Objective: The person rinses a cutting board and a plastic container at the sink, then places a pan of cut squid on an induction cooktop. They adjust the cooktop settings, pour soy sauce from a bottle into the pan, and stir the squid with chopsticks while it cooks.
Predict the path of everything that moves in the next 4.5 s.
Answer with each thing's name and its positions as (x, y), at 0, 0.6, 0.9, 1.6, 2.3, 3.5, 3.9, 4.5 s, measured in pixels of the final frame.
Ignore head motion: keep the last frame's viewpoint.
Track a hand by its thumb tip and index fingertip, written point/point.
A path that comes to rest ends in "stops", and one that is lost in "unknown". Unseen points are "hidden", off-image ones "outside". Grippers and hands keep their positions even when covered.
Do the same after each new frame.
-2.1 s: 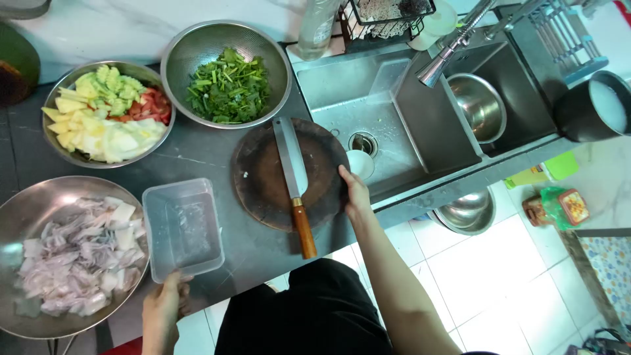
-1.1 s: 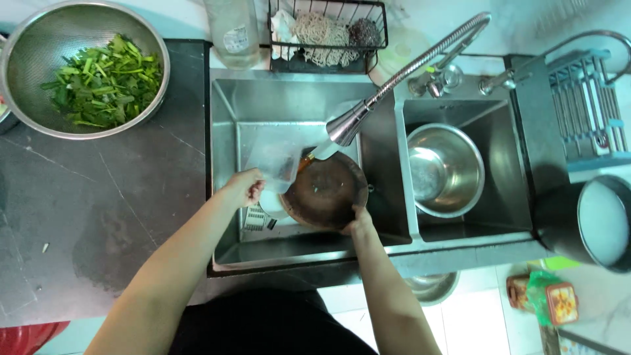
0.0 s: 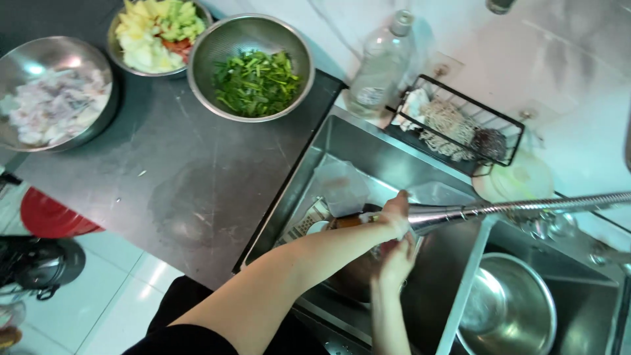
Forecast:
left hand: (405, 218)/(406, 199) (411, 216)/(407, 207) (414, 222)/(406, 207) (380, 202)/(389, 197) (363, 187)/(360, 181) (402, 192)/(411, 189) (397, 230)/(398, 228) (174, 191)/(157, 165)
right hand: (404, 239)/(404, 229) (415, 220)/(404, 205) (403, 208)/(388, 194) (380, 194)/(388, 187) (380, 194)/(372, 184) (381, 200)/(377, 198) (411, 202)/(403, 197) (418, 207)/(408, 201)

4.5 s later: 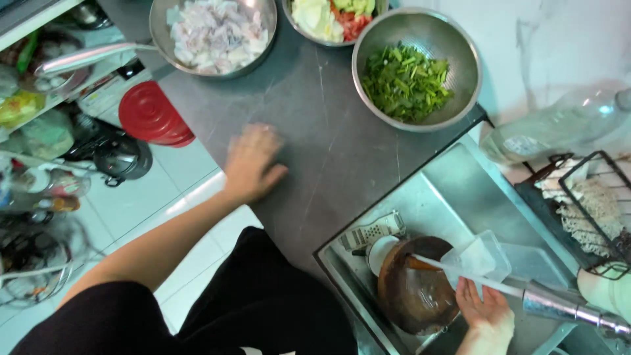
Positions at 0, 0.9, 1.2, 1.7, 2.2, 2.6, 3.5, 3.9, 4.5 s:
left hand: (287, 175)/(285, 146) (397, 248)/(410, 242) (454, 247)/(458, 267) (466, 296)/(468, 282) (457, 313)/(468, 301) (470, 279)/(464, 272) (469, 292)/(466, 282) (466, 287)/(462, 283) (443, 290)/(448, 284)
right hand: (492, 289)/(482, 276) (496, 298)/(493, 282) (490, 305)/(535, 301) (462, 287)/(465, 301) (470, 300)/(460, 274) (447, 301)/(446, 291) (444, 285)/(443, 284) (455, 281)/(451, 271) (472, 289)/(462, 277)

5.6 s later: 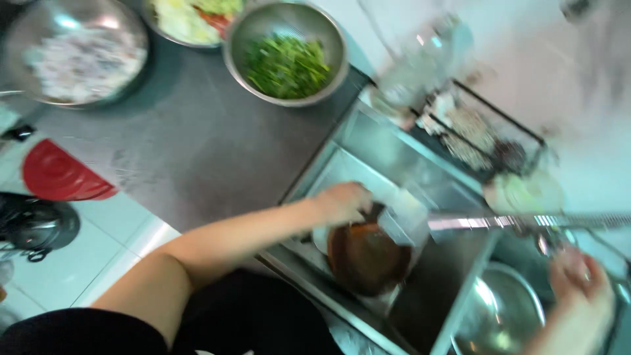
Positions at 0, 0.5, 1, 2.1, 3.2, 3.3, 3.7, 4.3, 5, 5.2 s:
chrome faucet handle: (554, 242) hidden hidden (531, 271) (531, 271) (531, 271) (531, 271) hidden hidden hidden
large white bowl: hidden hidden hidden hidden outside outside outside (194, 176) (182, 81) (182, 81)
left hand: (364, 219)/(367, 209) (364, 275)/(374, 266) (325, 279)/(340, 251) outside outside outside outside (107, 323)/(78, 296) outside outside
right hand: (589, 260)/(577, 253) (386, 279)/(386, 266) unknown

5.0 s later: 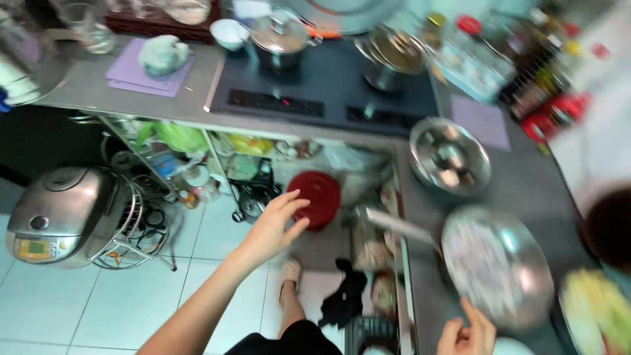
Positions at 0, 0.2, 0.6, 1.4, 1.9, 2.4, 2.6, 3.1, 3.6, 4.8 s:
pale green cloth: (163, 54) (163, 54) (170, 20) (187, 52) (202, 16) hidden hidden hidden hidden hidden
long metal chopsticks: (430, 57) (430, 57) (430, 57) (430, 57) (401, 60) (407, 42) (405, 36) (407, 35) (407, 39) (543, 110)
steel pot of green soup: (391, 59) (391, 59) (391, 59) (391, 59) (391, 59) (359, 57) (355, 55) (354, 48) (352, 53) (448, 74)
glass lid with metal knob: (397, 47) (397, 47) (397, 47) (397, 47) (397, 47) (360, 51) (356, 50) (356, 45) (353, 52) (449, 93)
left hand: (305, 223)/(305, 201) (285, 148)/(280, 132) (185, 57)/(170, 37) (194, 93)/(193, 59) (265, 61)/(271, 65) (322, 47)/(322, 56) (320, 45)/(319, 54) (320, 34)/(320, 43) (319, 37)/(319, 47) (409, 67)/(404, 78)
right hand: (458, 320)/(464, 301) (426, 210)/(425, 197) (292, 85)/(285, 77) (283, 27)/(281, 22) (404, 66)/(416, 53) (401, 45)/(404, 49) (394, 45)/(400, 47) (391, 47)/(397, 50) (395, 56)/(395, 59) (504, 104)/(496, 110)

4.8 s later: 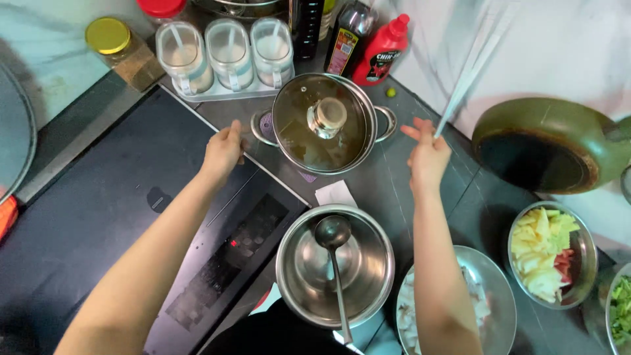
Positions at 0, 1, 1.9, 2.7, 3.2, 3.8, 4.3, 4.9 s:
long metal chopsticks: (463, 84) (88, 229) (127, 226) (165, 217) (184, 219) (195, 270) (202, 272) (259, 260)
glass lid with metal knob: (324, 121) (330, 76) (388, 119) (381, 106) (380, 109) (359, 115) stops
steel mixing bowl: (334, 266) (334, 266) (334, 266) (334, 266) (334, 266) (318, 262) (398, 199) (394, 205)
steel ladle: (333, 237) (333, 237) (333, 237) (333, 237) (333, 237) (316, 232) (394, 182) (393, 191)
left hand: (241, 127)/(249, 142) (145, 223)/(160, 233) (169, 226)/(187, 238) (195, 221)/(210, 233) (209, 221)/(223, 234) (220, 256)/(228, 273) (226, 257)/(236, 272) (279, 263)/(298, 262)
right hand: (424, 126)/(411, 128) (345, 65)/(353, 62) (398, 96)/(398, 107) (388, 83)/(396, 93) (392, 81)/(400, 93) (364, 226)/(373, 215) (440, 189)/(450, 189) (311, 290)/(306, 278)

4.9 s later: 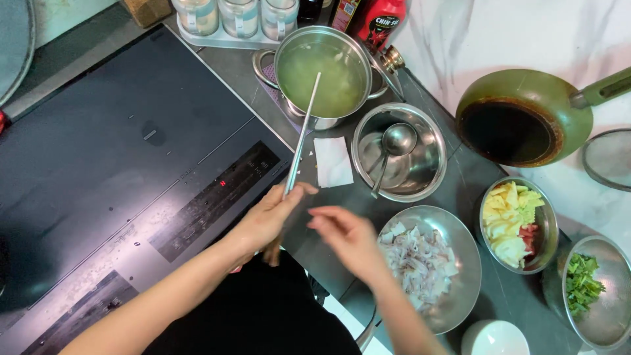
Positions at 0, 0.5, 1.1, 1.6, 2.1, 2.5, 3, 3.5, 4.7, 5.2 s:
long metal chopsticks: (295, 170) (360, 221) (412, 191) hidden hidden hidden hidden hidden hidden (263, 144)
left hand: (296, 190)/(311, 196) (324, 223)/(326, 210) (261, 223)/(269, 215) outside outside outside outside/(24, 190) outside outside outside
right hand: (321, 222)/(315, 213) (361, 228)/(358, 223) (418, 207)/(417, 209) (226, 156)/(226, 146) outside outside (166, 59)/(166, 59) (216, 50)/(222, 43) (51, 197)/(60, 165) (135, 242)/(150, 213)

